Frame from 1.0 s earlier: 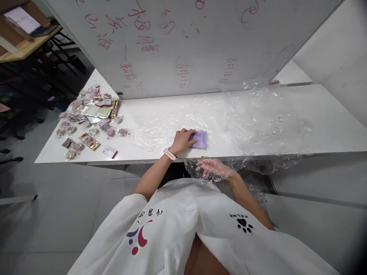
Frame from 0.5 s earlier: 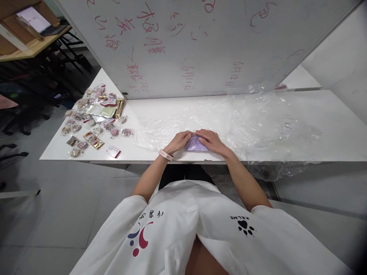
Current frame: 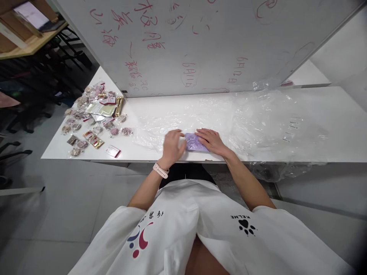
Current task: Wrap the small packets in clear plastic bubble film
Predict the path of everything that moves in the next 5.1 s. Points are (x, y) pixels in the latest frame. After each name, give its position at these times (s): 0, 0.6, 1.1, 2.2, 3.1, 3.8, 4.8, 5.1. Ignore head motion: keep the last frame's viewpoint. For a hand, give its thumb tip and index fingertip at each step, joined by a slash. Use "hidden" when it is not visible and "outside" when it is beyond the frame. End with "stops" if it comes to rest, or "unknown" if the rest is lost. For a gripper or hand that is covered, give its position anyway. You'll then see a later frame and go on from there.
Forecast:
purple flat packet: (197, 143) (202, 128) (196, 127) (192, 130) (189, 131) (190, 130) (191, 141) (191, 137)
clear plastic film sheet: (186, 131) (194, 126) (194, 125) (189, 127) (197, 123) (194, 127) (191, 133) (191, 133)
left hand: (184, 141)/(186, 136) (195, 125)/(192, 129) (193, 122)/(186, 125) (171, 139)/(178, 141) (205, 122)/(206, 121) unknown
right hand: (199, 138)/(194, 134) (216, 123)/(204, 124) (203, 133)/(203, 122) (193, 137)/(189, 128) (204, 141)/(199, 134) (197, 134)/(190, 132) (192, 150)/(188, 134) (197, 142)/(194, 134)

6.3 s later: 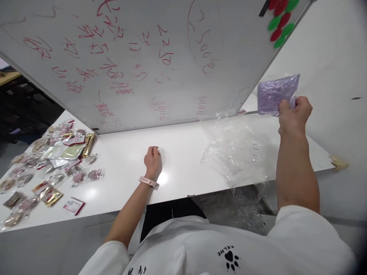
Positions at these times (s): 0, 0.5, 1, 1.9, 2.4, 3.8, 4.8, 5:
purple flat packet: (278, 95) (254, 96) (245, 107) (245, 107) (245, 107) hidden hidden hidden
clear plastic film sheet: (279, 93) (254, 95) (245, 107) (245, 107) (245, 107) hidden hidden hidden
clear plastic film sheet: (232, 151) (232, 151) (232, 151) (199, 157) (172, 175) (177, 162) stops
small white and magenta packet: (74, 205) (74, 205) (74, 205) (74, 205) (74, 205) (71, 207) (83, 174) (83, 174)
left hand: (156, 149)/(159, 150) (158, 149)/(160, 150) (158, 150)/(160, 151) (163, 166)/(176, 159) (121, 187)/(118, 187) (78, 202)/(60, 203) (55, 191)/(35, 193) (50, 201)/(34, 196)
right hand: (275, 98)/(275, 103) (259, 95)/(262, 94) unknown

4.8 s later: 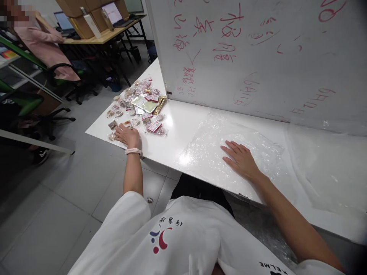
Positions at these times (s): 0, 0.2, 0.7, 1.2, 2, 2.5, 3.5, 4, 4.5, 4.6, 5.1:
gold and red snack packet: (128, 127) (128, 125) (128, 121) (163, 139) (243, 181) (234, 173) (230, 168) (226, 168) (224, 166) (220, 168) (223, 165)
long gold foil packet: (160, 105) (160, 105) (160, 105) (165, 104) (236, 163) (233, 165) (231, 167) (227, 168) (224, 166) (221, 167) (224, 165)
left hand: (134, 130)/(124, 125) (129, 134)/(123, 127) (131, 124)/(124, 119) (162, 106)/(160, 105) (235, 179)/(235, 162) (218, 170)/(228, 161) (219, 170)/(222, 165) (221, 180)/(225, 168) (217, 163)/(216, 167) (216, 163)/(216, 166) (218, 169)/(222, 163)
right hand: (225, 158)/(221, 147) (225, 158)/(221, 147) (225, 158)/(221, 146) (225, 158)/(221, 147) (252, 170)/(246, 157) (249, 182)/(242, 173) (227, 188)/(225, 179) (240, 167)/(237, 169) (241, 167)/(234, 162) (229, 175)/(225, 167) (230, 170)/(225, 163)

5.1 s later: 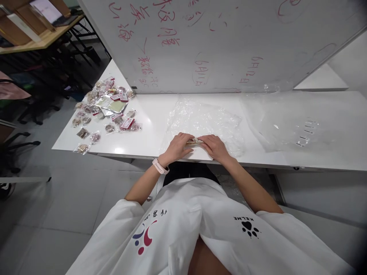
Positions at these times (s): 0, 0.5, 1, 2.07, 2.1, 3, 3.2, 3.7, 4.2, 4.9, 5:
clear plastic film sheet: (204, 130) (206, 130) (204, 132) (204, 128) (204, 128) (206, 130) (203, 130) (206, 130) (210, 131) (194, 128) (196, 129)
gold and red snack packet: (196, 141) (197, 144) (195, 144) (202, 137) (202, 137) (197, 139) (198, 139) (199, 138) (201, 138) (195, 139) (196, 139)
long gold foil packet: (196, 141) (197, 144) (195, 143) (202, 136) (202, 136) (197, 138) (198, 138) (199, 137) (201, 137) hidden hidden
left hand: (190, 145)/(193, 139) (191, 140)/(187, 141) (147, 134)/(151, 127) (193, 134)/(189, 135) (193, 134)/(189, 135) (179, 131)/(176, 133) (158, 137)/(159, 142) (182, 136)/(180, 138) (194, 140)/(197, 137) (194, 144)/(199, 140) (195, 144)/(199, 139)
right hand: (201, 144)/(197, 139) (205, 142)/(203, 140) (204, 148)/(201, 143) (221, 129)/(224, 129) (222, 130)/(226, 129) (196, 148)/(190, 138) (197, 148)/(191, 138) (197, 147)/(191, 137) (206, 150)/(200, 144) (201, 137)/(194, 135) (200, 140)/(194, 137)

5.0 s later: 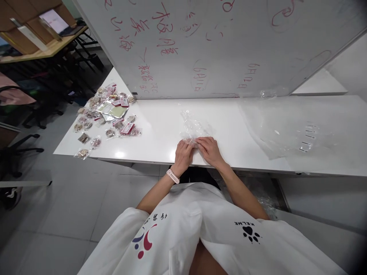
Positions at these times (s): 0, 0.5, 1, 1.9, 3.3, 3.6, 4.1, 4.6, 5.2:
clear plastic film sheet: (195, 133) (196, 134) (195, 140) (198, 141) (198, 129) (201, 135) (254, 111) (297, 92) (304, 93)
gold and red snack packet: (194, 144) (198, 143) (197, 148) (200, 147) (198, 129) (201, 135) (254, 111) (297, 92) (304, 93)
clear plastic film bag with printed marks: hidden hidden hidden hidden (280, 127) (280, 127) (280, 127) (280, 127) (257, 130)
left hand: (194, 149)/(198, 144) (196, 145)/(199, 140) (197, 151)/(195, 151) (197, 144)/(191, 149) (192, 128)/(198, 124) (193, 129)/(197, 132) (183, 148)/(184, 142) stops
right hand: (198, 145)/(193, 141) (201, 149)/(196, 140) (204, 144)/(201, 143) (206, 140)/(205, 137) (200, 128)/(196, 120) (199, 138)/(194, 128) unknown

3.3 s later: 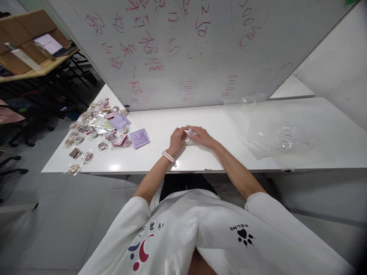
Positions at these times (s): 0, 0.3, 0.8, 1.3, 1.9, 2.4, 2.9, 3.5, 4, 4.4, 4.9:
clear plastic film sheet: (189, 136) (191, 142) (236, 117) (273, 97) (278, 99) stops
gold and red snack packet: (189, 137) (191, 142) (236, 117) (273, 97) (278, 99) stops
clear plastic film bag with printed marks: (270, 134) (270, 134) (270, 134) (270, 134) (242, 134) (213, 134) (216, 136) (217, 135) (283, 79) (187, 137) (188, 142)
clear plastic film sheet: hidden hidden hidden hidden hidden hidden hidden hidden (232, 139) (232, 139) (261, 164)
left hand: (183, 135)/(188, 131) (184, 137)/(188, 140) (176, 156)/(177, 150) (176, 156)/(179, 147) (177, 155)/(178, 149) (177, 157)/(177, 151) (177, 157)/(177, 151) (177, 157)/(177, 151) (178, 156)/(174, 146) (201, 145)/(179, 123) (156, 141)/(169, 140)
right hand: (191, 135)/(187, 128) (191, 145)/(185, 136) unknown

